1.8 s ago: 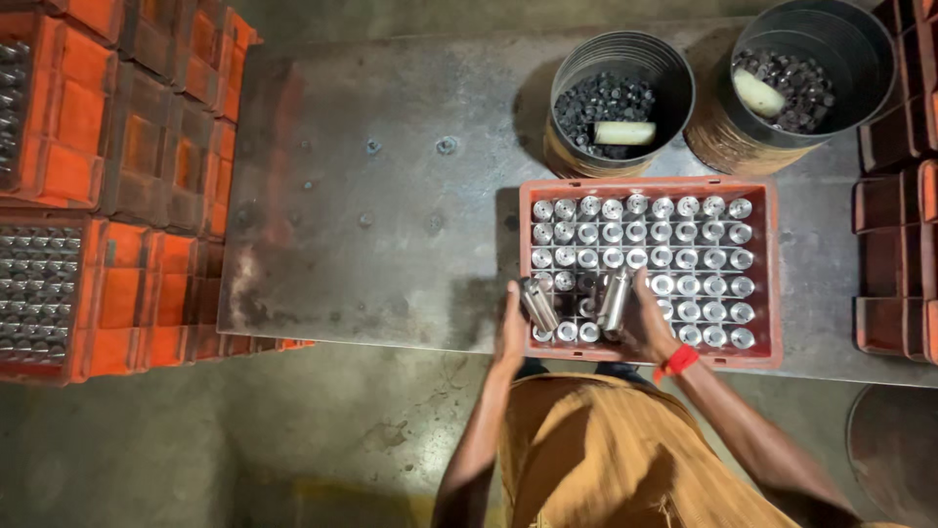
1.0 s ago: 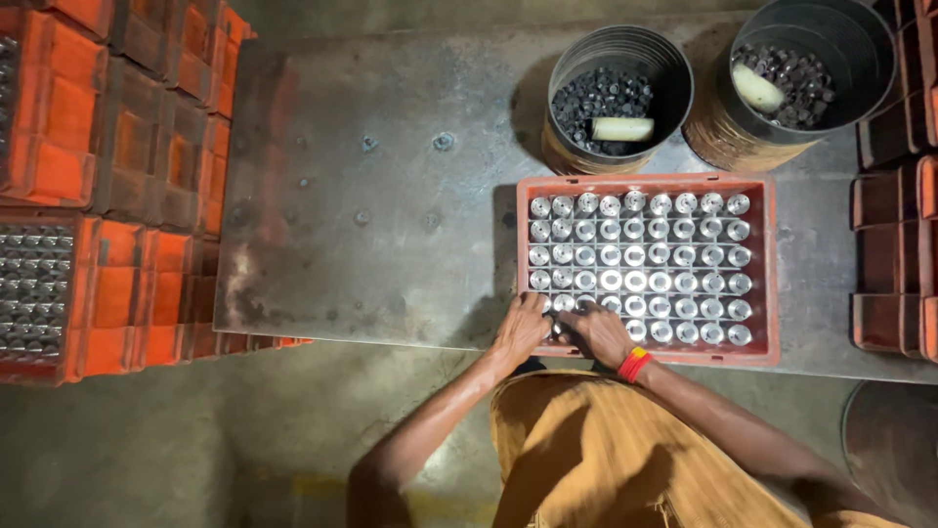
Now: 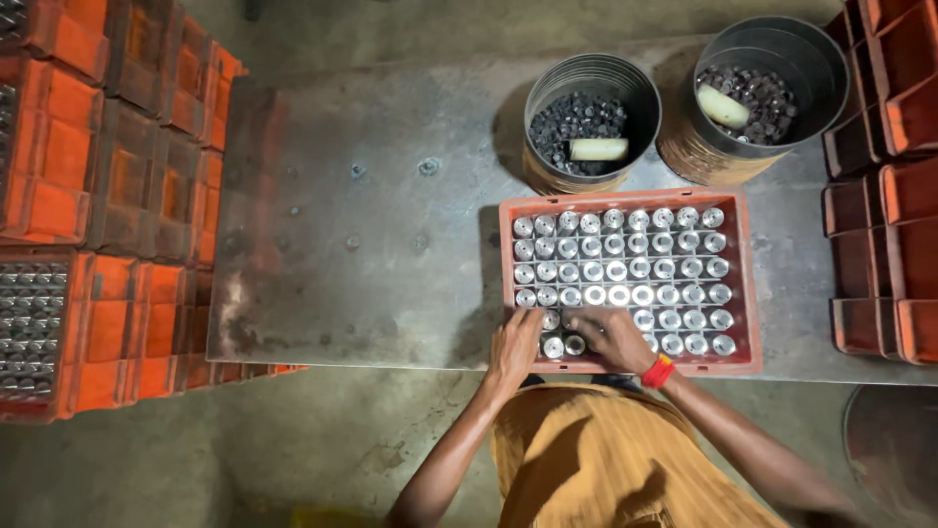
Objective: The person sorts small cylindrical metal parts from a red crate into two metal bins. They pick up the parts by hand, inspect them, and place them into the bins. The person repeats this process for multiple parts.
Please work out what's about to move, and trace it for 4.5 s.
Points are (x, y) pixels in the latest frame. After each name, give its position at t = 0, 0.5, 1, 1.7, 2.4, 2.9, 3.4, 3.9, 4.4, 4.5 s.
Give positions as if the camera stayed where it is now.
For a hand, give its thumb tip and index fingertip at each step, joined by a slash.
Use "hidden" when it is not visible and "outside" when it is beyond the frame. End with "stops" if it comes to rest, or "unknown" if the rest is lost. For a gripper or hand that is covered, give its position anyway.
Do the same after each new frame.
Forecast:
shiny metal cylinder: hidden hidden (621, 263) (585, 248) stops
left hand: (544, 311)/(545, 303) (568, 239)/(559, 228) (557, 237)/(551, 229) (574, 249)/(556, 242) (552, 257)/(556, 243) (578, 280)/(565, 269) (561, 285)/(563, 262) (571, 302)/(553, 289) (570, 310)/(559, 291) (566, 316)/(568, 295)
right hand: (573, 321)/(565, 308) (578, 250)/(583, 242) (598, 260)/(608, 254) (584, 276)/(590, 265) (596, 294)/(594, 275) (620, 297)/(622, 287) (598, 325)/(587, 292) (591, 331)/(591, 317) (589, 340)/(602, 313) (587, 348)/(585, 322)

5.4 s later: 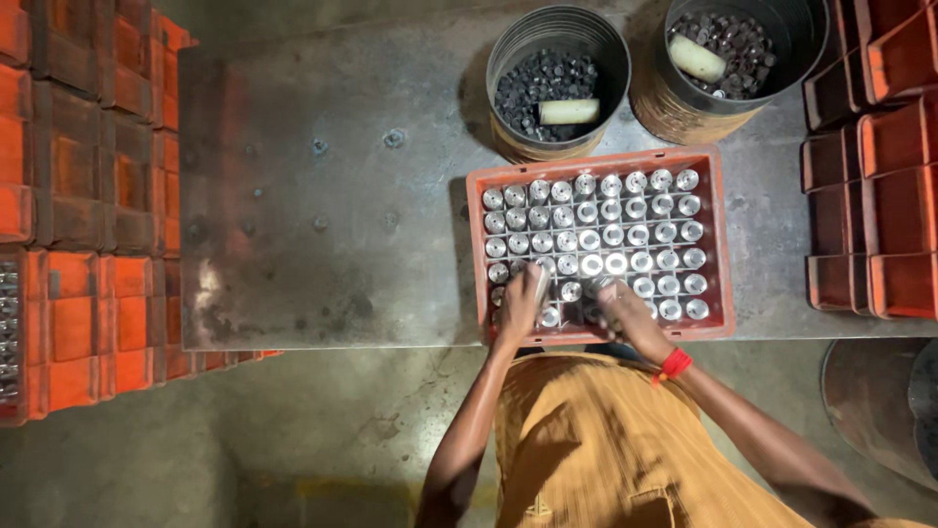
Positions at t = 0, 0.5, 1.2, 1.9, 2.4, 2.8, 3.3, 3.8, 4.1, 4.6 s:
shiny metal cylinder: (605, 295) (570, 292) (570, 292) hidden hidden hidden hidden hidden hidden hidden
shiny metal cylinder: hidden (596, 315) (634, 295) (562, 312) (562, 312) (562, 312) (562, 312) hidden hidden hidden
shiny metal cylinder: hidden hidden hidden (557, 214) (578, 209) stops
shiny metal cylinder: hidden hidden hidden (604, 211) (637, 198) (597, 214) (595, 208) (595, 208) (595, 208) hidden
left hand: (534, 276)/(545, 286) (542, 309)/(553, 298) (515, 289)/(521, 298) (576, 238)/(562, 222) (591, 194)/(579, 193) (577, 232)/(575, 204) (580, 240)/(558, 237) (579, 257)/(566, 234) (569, 252)/(573, 237) (586, 264)/(571, 256)
right hand: (595, 300)/(602, 284) (596, 319)/(596, 306) (631, 278)/(625, 287) (606, 219)/(612, 206) (667, 174)/(657, 169) (600, 232)/(604, 207) (592, 239)/(600, 226) (596, 264)/(612, 237) (617, 258)/(617, 247) (639, 250)/(641, 242)

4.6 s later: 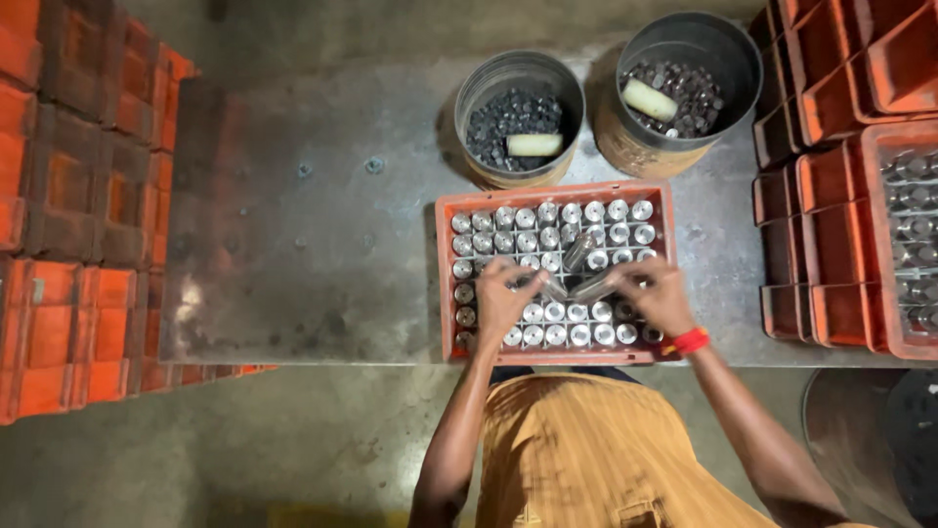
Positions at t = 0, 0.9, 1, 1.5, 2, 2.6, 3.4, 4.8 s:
shiny metal cylinder: hidden (580, 312) (580, 312) (630, 310) (575, 313) hidden hidden hidden
shiny metal cylinder: hidden hidden hidden hidden (600, 336) (669, 312) hidden hidden
left hand: (561, 290)/(547, 281) (555, 315)/(540, 301) (556, 321)/(534, 306) (533, 293)/(554, 321) (562, 332)/(575, 318) (559, 302)/(562, 294) (584, 340)/(597, 324) (597, 324)/(580, 312)
right hand: (610, 277)/(614, 270) (572, 317)/(580, 310) (568, 316)/(575, 305) (623, 297)/(615, 296) (601, 338)/(603, 326) (669, 299)/(666, 295) (637, 333)/(625, 324) (617, 325)/(619, 313)

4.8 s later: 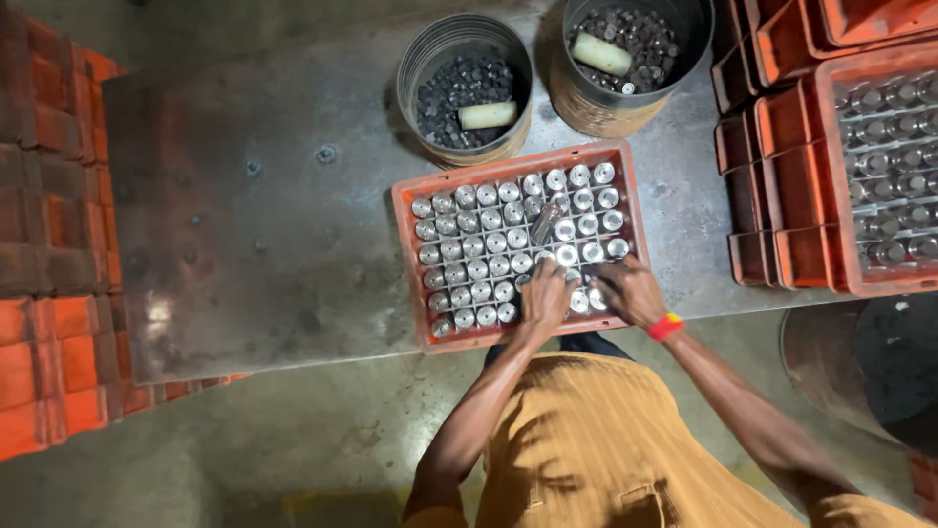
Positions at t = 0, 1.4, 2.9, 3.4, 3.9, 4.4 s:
shiny metal cylinder: hidden (604, 250) (580, 251) hidden hidden hidden
shiny metal cylinder: hidden hidden (591, 224) (576, 229) (556, 229) hidden
left hand: (576, 288)/(558, 277) (567, 269)/(557, 262) (567, 231)/(555, 220) (544, 246)/(549, 220) (538, 225)/(551, 198) (532, 219)/(553, 199)
right hand: (595, 286)/(596, 274) (623, 241)/(622, 230) (613, 224)/(611, 212) (586, 249)/(584, 225) (559, 233)/(559, 210) (564, 232)/(571, 215)

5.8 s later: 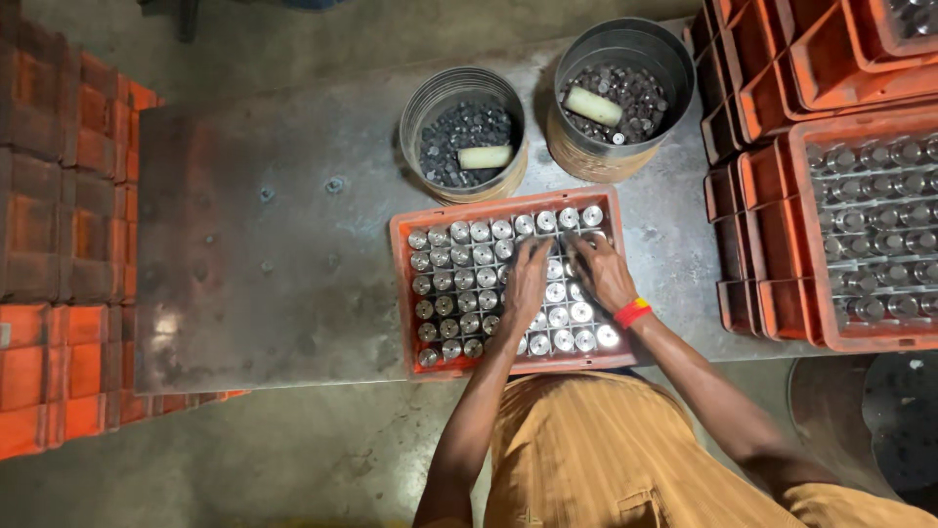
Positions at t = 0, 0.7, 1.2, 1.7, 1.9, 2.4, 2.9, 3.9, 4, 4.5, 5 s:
shiny metal cylinder: hidden hidden (567, 222) (578, 237) (574, 252) (592, 233) (592, 233) (592, 233) (592, 233) hidden hidden
shiny metal cylinder: hidden hidden (593, 262) (633, 276) (604, 287) (598, 265) (598, 265) (598, 265) (598, 265) hidden hidden
left hand: (542, 257)/(546, 237) (588, 238)/(586, 220) (592, 247)/(587, 224) (546, 204)/(553, 196) (565, 229)/(571, 231) (585, 267)/(588, 258) (604, 290)/(584, 281) (521, 307)/(526, 293) (498, 306)/(501, 293) (436, 301)/(406, 290) (414, 298)/(389, 296)
right hand: (577, 262)/(577, 240) (585, 270)/(600, 248) (580, 262)/(592, 246) (621, 276)/(620, 268) (587, 291)/(603, 274) (609, 317)/(612, 303) (597, 325)/(607, 311) (615, 349)/(611, 313) (615, 333)/(614, 300) (615, 259)/(606, 233) (591, 135)/(593, 123)

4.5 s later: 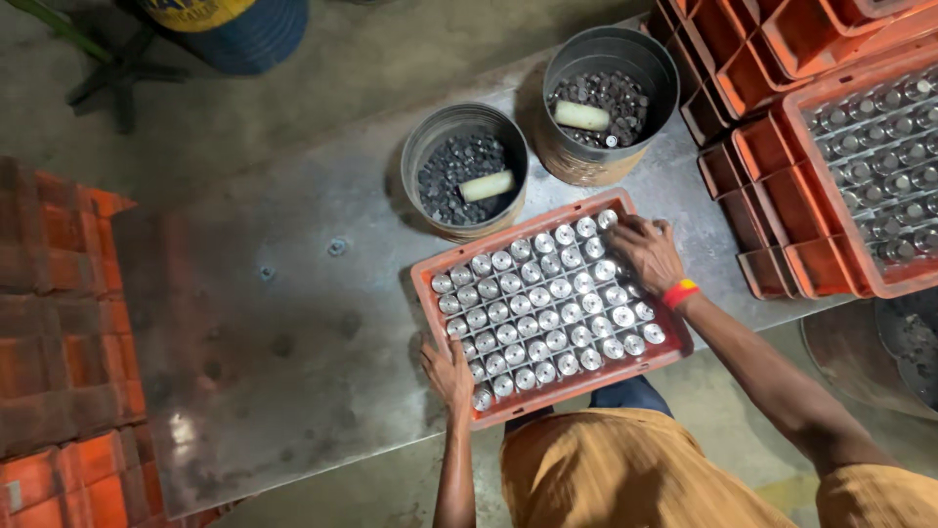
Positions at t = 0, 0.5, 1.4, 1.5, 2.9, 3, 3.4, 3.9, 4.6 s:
handful of small dark metal parts: hidden hidden (563, 136) (566, 132) (516, 373) (516, 373) (477, 410) (511, 391) (500, 387)
left hand: (456, 336)/(422, 332) (433, 339)/(406, 343) (414, 346)/(399, 351) (414, 345)/(401, 347) (506, 362)/(521, 351) (496, 370)/(509, 359) (462, 400)/(474, 386) (499, 376)/(505, 375) (490, 370)/(498, 369)
right hand: (621, 253)/(606, 230) (570, 141)/(567, 129) (550, 131)/(544, 131) (551, 127)/(550, 123) (500, 367)/(498, 356) (512, 344)/(510, 335) (516, 388)/(511, 381) (514, 377)/(502, 365) (532, 371)/(534, 361)

